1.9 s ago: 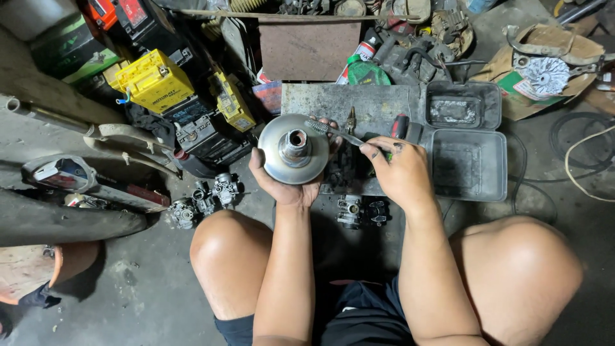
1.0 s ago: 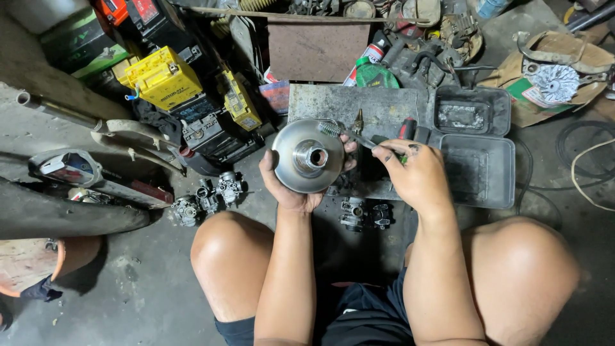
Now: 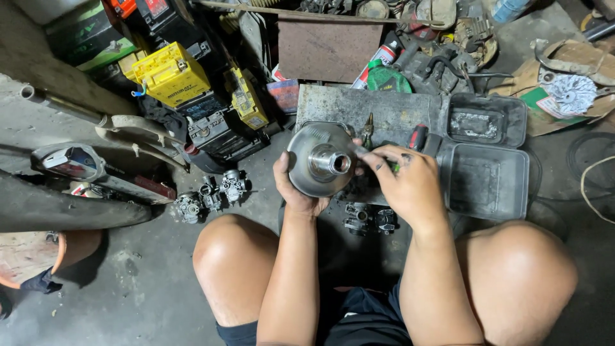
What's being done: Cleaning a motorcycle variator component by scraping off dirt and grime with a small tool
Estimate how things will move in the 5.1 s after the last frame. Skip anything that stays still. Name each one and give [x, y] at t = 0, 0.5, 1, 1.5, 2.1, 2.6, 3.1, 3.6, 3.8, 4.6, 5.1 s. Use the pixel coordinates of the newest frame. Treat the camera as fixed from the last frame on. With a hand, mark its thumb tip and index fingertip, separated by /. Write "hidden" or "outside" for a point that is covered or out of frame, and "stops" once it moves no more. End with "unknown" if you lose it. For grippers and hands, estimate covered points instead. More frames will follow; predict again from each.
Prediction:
silver variator pulley with hollow shaft: [322, 160] [317, 159] [304, 157] [304, 156] [302, 154] [299, 152] [306, 155] [314, 160] [314, 162] [299, 157] [309, 159]
toothbrush with green handle: [356, 149] [355, 144] [360, 140] [364, 141] [363, 148] [356, 169] [370, 142] [369, 142] [367, 150] [358, 177] [373, 146]
left hand: [276, 152]/[320, 134] [273, 157]/[314, 135] [260, 155]/[311, 128] [259, 152]/[307, 126] [256, 154]/[309, 118] [255, 154]/[312, 118] [259, 156]/[306, 118] [269, 156]/[313, 122] [266, 155]/[314, 119] [260, 154]/[298, 120] [263, 153]/[305, 120]
right hand: [366, 152]/[366, 158] [370, 152]/[368, 160] [376, 151]/[376, 160] [377, 152]/[380, 158] [379, 157]/[379, 163] [378, 173]/[374, 178] [383, 151]/[384, 154] [383, 152]/[382, 158] [380, 157]/[381, 162] [377, 180]/[374, 181] [387, 154]/[387, 154]

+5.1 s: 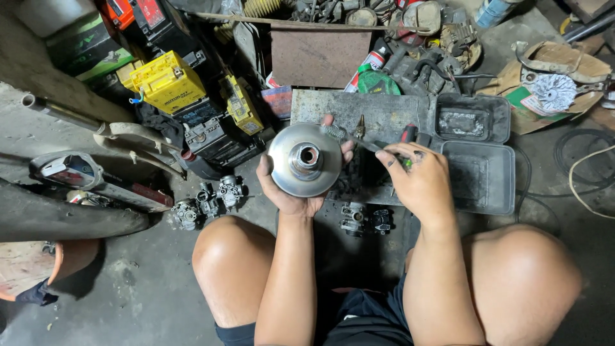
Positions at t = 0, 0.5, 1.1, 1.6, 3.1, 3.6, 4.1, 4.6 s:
silver variator pulley with hollow shaft: [305, 160] [307, 162] [314, 164] [320, 163] [329, 171] [327, 168] [322, 166] [314, 161]
toothbrush with green handle: [367, 145] [360, 151] [362, 143] [361, 148] [360, 167] [361, 160] [352, 163] [362, 149]
left hand: [258, 154]/[300, 121] [261, 154]/[303, 122] [267, 153]/[319, 126] [277, 149]/[321, 125] [291, 143]/[341, 140] [287, 139]/[338, 136] [274, 151]/[321, 142] [270, 151]/[318, 124]
right hand: [380, 153]/[381, 153] [378, 160]/[376, 161] [375, 150]/[374, 159] [371, 154]/[373, 163] [376, 169]/[372, 171] [377, 165]/[375, 170] [369, 169]/[367, 171] [373, 157]/[373, 164]

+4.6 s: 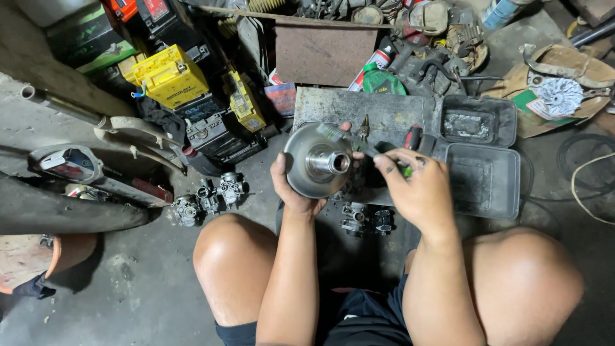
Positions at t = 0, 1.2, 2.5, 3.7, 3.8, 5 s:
silver variator pulley with hollow shaft: [319, 161] [304, 160] [301, 158] [313, 163] [314, 164] [326, 165]
toothbrush with green handle: [368, 150] [365, 149] [362, 161] [373, 144] [367, 153] [374, 146]
left hand: [275, 149]/[324, 123] [257, 160]/[302, 119] [253, 156]/[296, 118] [267, 160]/[313, 124] [267, 158]/[316, 122] [287, 156]/[334, 135]
right hand: [379, 158]/[378, 165] [379, 158]/[380, 160] [377, 169]/[376, 169] [385, 153]/[387, 159] [377, 159]/[381, 163] [388, 158]/[392, 165]

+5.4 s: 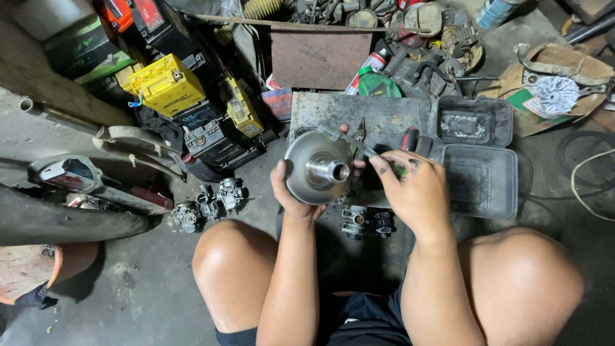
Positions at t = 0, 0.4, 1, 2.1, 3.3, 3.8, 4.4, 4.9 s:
silver variator pulley with hollow shaft: [319, 167] [302, 161] [290, 160] [307, 164] [299, 160] [293, 157] [287, 158] [302, 160]
toothbrush with green handle: [365, 149] [360, 154] [353, 166] [371, 143] [367, 156] [333, 190] [343, 186] [364, 152]
left hand: [274, 156]/[323, 131] [253, 161]/[299, 122] [244, 165]/[285, 123] [260, 161]/[309, 132] [253, 159]/[291, 120] [254, 168]/[292, 127] [243, 169]/[278, 126] [252, 159]/[296, 122]
right hand: [376, 157]/[377, 165] [374, 162]/[377, 166] [372, 175]/[369, 174] [383, 155]/[387, 159] [382, 168]/[382, 169] [352, 194]/[350, 198] [360, 191]/[360, 189] [379, 162]/[382, 161]

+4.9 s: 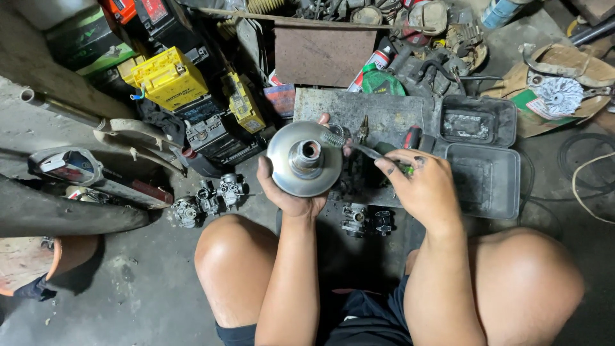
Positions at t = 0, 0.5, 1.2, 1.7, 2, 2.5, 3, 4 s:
silver variator pulley with hollow shaft: [305, 159] [312, 162] [328, 169] [338, 172] [340, 171] [344, 175] [352, 182] [351, 180]
toothbrush with green handle: [367, 151] [373, 154] [378, 147] [379, 156] [382, 147] [383, 147] [378, 161] [406, 133]
left hand: [254, 157]/[299, 120] [261, 155]/[314, 121] [280, 159]/[324, 141] [294, 145]/[352, 134] [283, 149]/[340, 146] [292, 150]/[345, 156] [306, 139]/[360, 149] [313, 144]/[350, 159]
right hand: [382, 161]/[385, 161] [385, 160]/[385, 163] [389, 158]/[392, 163] [389, 161]/[393, 162] [393, 159]/[397, 162] [398, 158]/[399, 163] [394, 170]/[394, 168] [410, 152]/[414, 155]

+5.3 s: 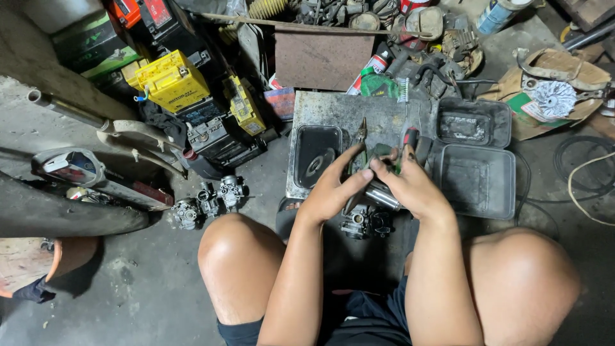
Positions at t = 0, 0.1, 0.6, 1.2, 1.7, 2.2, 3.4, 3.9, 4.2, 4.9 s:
silver variator pulley with hollow shaft: [365, 188] [366, 189] [371, 184] [370, 180] [370, 177] [381, 155] [328, 157] [344, 173] [355, 187] [354, 180]
toothbrush with green handle: [402, 129] [401, 129] [409, 124] [406, 126] [411, 127] [461, 140] [409, 145] [388, 156] [392, 142] [396, 145]
left hand: [373, 177]/[361, 150] [375, 182]/[357, 141] [381, 197]/[361, 134] [385, 210]/[362, 139] [378, 221]/[362, 137] [374, 203]/[331, 119] [314, 175]/[317, 125] [335, 185]/[337, 127] [328, 195]/[345, 131] [295, 157]/[344, 137]
right hand: [372, 158]/[387, 161] [374, 159]/[386, 160] [375, 188]/[389, 155] [376, 201]/[382, 150] [372, 206]/[383, 148] [386, 187]/[416, 142] [333, 198]/[379, 169] [318, 227]/[362, 167] [339, 237]/[375, 169] [339, 223]/[377, 167]

